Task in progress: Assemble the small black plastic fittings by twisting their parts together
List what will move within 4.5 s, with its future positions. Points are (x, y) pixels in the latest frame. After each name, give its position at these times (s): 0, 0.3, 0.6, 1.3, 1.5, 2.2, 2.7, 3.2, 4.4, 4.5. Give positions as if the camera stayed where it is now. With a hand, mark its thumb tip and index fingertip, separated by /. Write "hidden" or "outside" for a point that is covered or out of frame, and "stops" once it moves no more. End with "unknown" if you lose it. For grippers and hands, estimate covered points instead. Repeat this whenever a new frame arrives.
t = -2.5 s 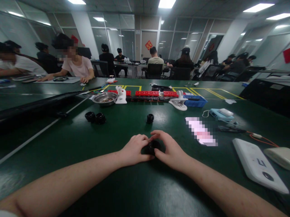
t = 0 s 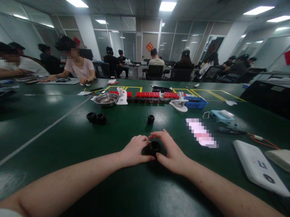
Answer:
right hand: (158, 152)/(151, 137) (154, 147)/(155, 134) (157, 152)/(151, 135) (154, 148)/(154, 137) (158, 151)/(150, 137) (156, 148)/(153, 135) (154, 149)/(153, 136) (154, 150)/(153, 136) (157, 150)/(152, 136) (159, 153)/(150, 137)

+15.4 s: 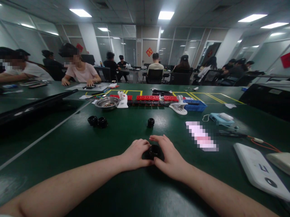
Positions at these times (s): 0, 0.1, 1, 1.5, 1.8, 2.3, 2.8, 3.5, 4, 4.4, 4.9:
black plastic fitting: (154, 151) (154, 151) (154, 151) (154, 151) (154, 152) (154, 152) (154, 151) (154, 151) (154, 151) (154, 151) (144, 144)
left hand: (153, 163)/(152, 153) (153, 163)/(152, 153) (153, 163)/(152, 152) (154, 163)/(152, 153) (154, 163)/(152, 152) (153, 163)/(153, 152) (153, 163)/(152, 152) (153, 163)/(152, 153) (153, 163)/(152, 153) (153, 164)/(152, 152) (146, 152)/(141, 145)
right hand: (158, 157)/(150, 139) (156, 156)/(151, 138) (156, 154)/(152, 138) (154, 151)/(155, 136) (159, 153)/(152, 137) (157, 156)/(151, 137) (157, 155)/(152, 137) (153, 153)/(153, 137) (154, 154)/(153, 138) (156, 156)/(152, 140) (155, 145)/(156, 134)

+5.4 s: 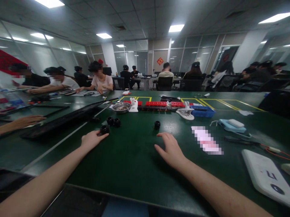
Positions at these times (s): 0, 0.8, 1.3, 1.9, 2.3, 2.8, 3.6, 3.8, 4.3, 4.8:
black plastic fitting: (157, 125) (157, 123) (161, 145) stops
left hand: (108, 133)/(103, 134) (127, 154)/(123, 156) (159, 157)/(158, 141) (158, 152)/(159, 146) stops
right hand: (157, 144)/(157, 137) (154, 122)/(155, 120) (159, 148)/(159, 136) (157, 146)/(159, 136) (160, 146)/(162, 133) (159, 147)/(159, 134) (160, 148)/(160, 131) (160, 146)/(161, 132) (161, 147)/(160, 133) (162, 148)/(159, 133)

